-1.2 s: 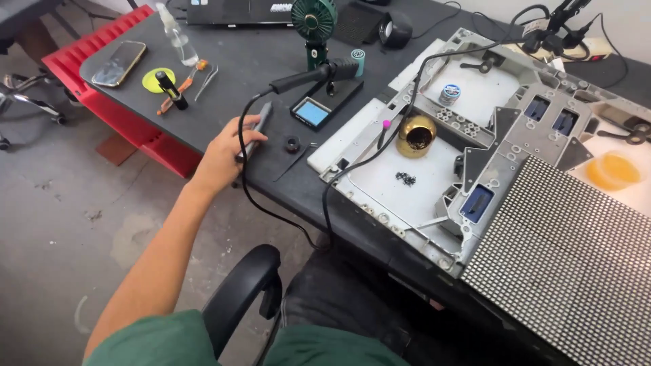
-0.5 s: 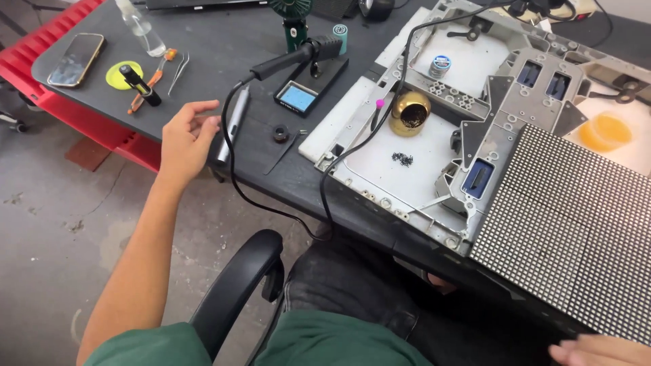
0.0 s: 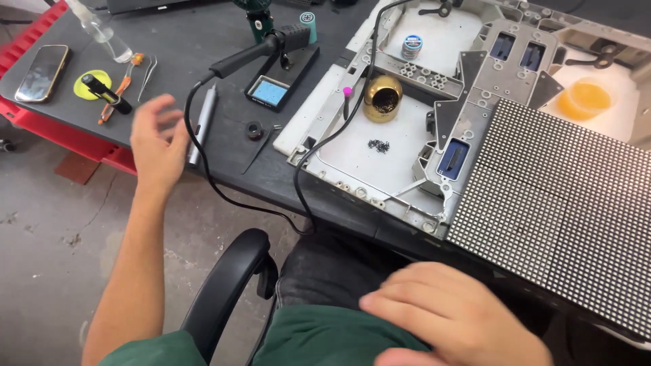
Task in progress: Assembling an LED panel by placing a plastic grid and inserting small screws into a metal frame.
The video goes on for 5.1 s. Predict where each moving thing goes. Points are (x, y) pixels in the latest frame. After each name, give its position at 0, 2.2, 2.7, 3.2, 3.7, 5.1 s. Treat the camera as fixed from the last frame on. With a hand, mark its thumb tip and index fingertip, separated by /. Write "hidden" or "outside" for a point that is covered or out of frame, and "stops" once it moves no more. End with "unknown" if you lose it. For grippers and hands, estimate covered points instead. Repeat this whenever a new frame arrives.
black plastic grid: hidden outside outside outside hidden (583, 306)
left hand: (185, 124)/(178, 102) (361, 164)/(370, 148) (351, 185)/(358, 173) unknown
right hand: (377, 358)/(371, 296) outside outside outside outside (585, 231)/(500, 199)

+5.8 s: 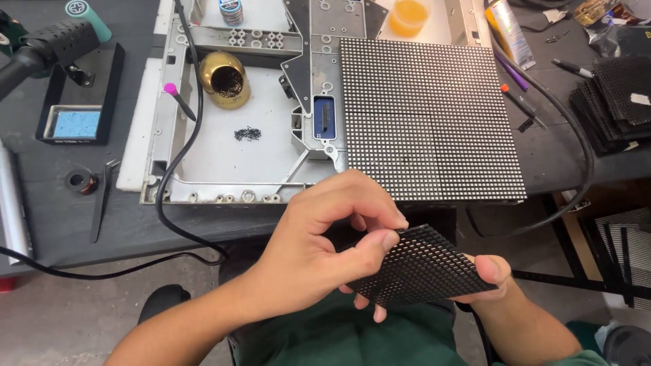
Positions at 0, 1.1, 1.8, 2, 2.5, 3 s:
black plastic grid: (415, 266) (457, 306) (466, 249) (461, 247) (459, 239) (457, 270)
left hand: (390, 232)/(400, 229) (404, 283)/(419, 280) (380, 221)/(380, 229) (372, 216)/(371, 226) (374, 213)/(380, 210) (402, 257)/(403, 258)
right hand: (475, 243)/(376, 241) (465, 280)/(433, 201) (476, 238)/(486, 179) (474, 226)/(470, 171) (477, 221)/(480, 171) (478, 244)/(478, 219)

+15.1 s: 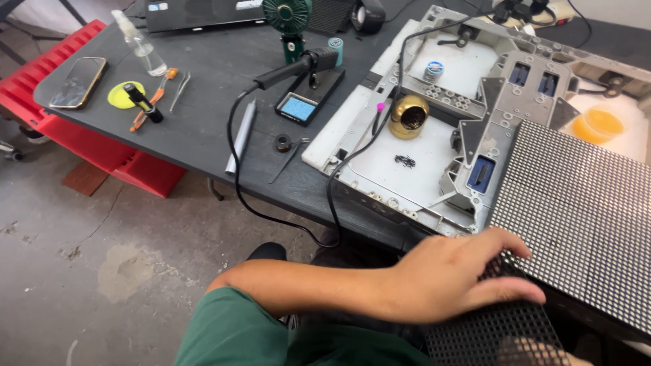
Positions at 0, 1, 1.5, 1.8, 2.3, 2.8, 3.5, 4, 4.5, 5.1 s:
black plastic grid: (490, 320) (502, 300) (501, 303) (504, 304) (549, 319) (559, 313) (557, 337) (578, 283) (551, 243) (544, 236)
left hand: (528, 301)/(522, 252) (525, 250)/(522, 235) (516, 256)/(516, 240) (518, 263)/(520, 245) (549, 334)/(544, 338) (543, 329)/(522, 332) (525, 333)/(514, 334) (545, 330)/(586, 239) (528, 272)/(545, 227) (532, 257)/(544, 211)
right hand: (602, 362)/outside (559, 319)/(557, 304) (574, 317)/(562, 297) (587, 322)/(570, 322) (620, 357)/(636, 352) (646, 351)/outside (643, 353)/outside outside (604, 261)/(618, 231) (589, 248)/(597, 219)

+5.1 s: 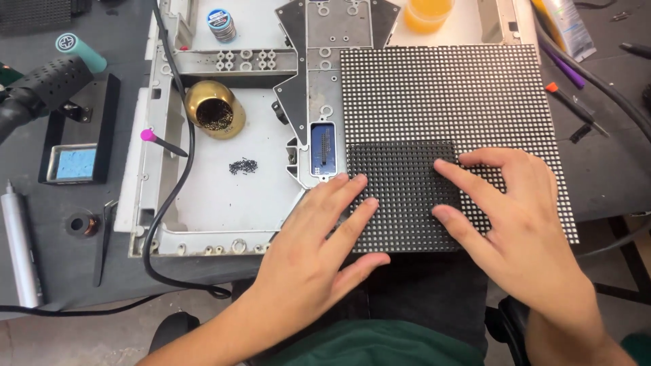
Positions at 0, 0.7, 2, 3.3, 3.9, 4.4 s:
left hand: (388, 256)/(374, 202) (393, 249)/(377, 191) (418, 254)/(389, 154) (400, 248)/(419, 207) (429, 307)/(466, 234) (450, 322)/(468, 236)
right hand: (441, 208)/(440, 165) (416, 256)/(418, 185) (402, 253)/(407, 181) (433, 268)/(448, 177) (450, 252)/(458, 182) (431, 279)/(455, 176)

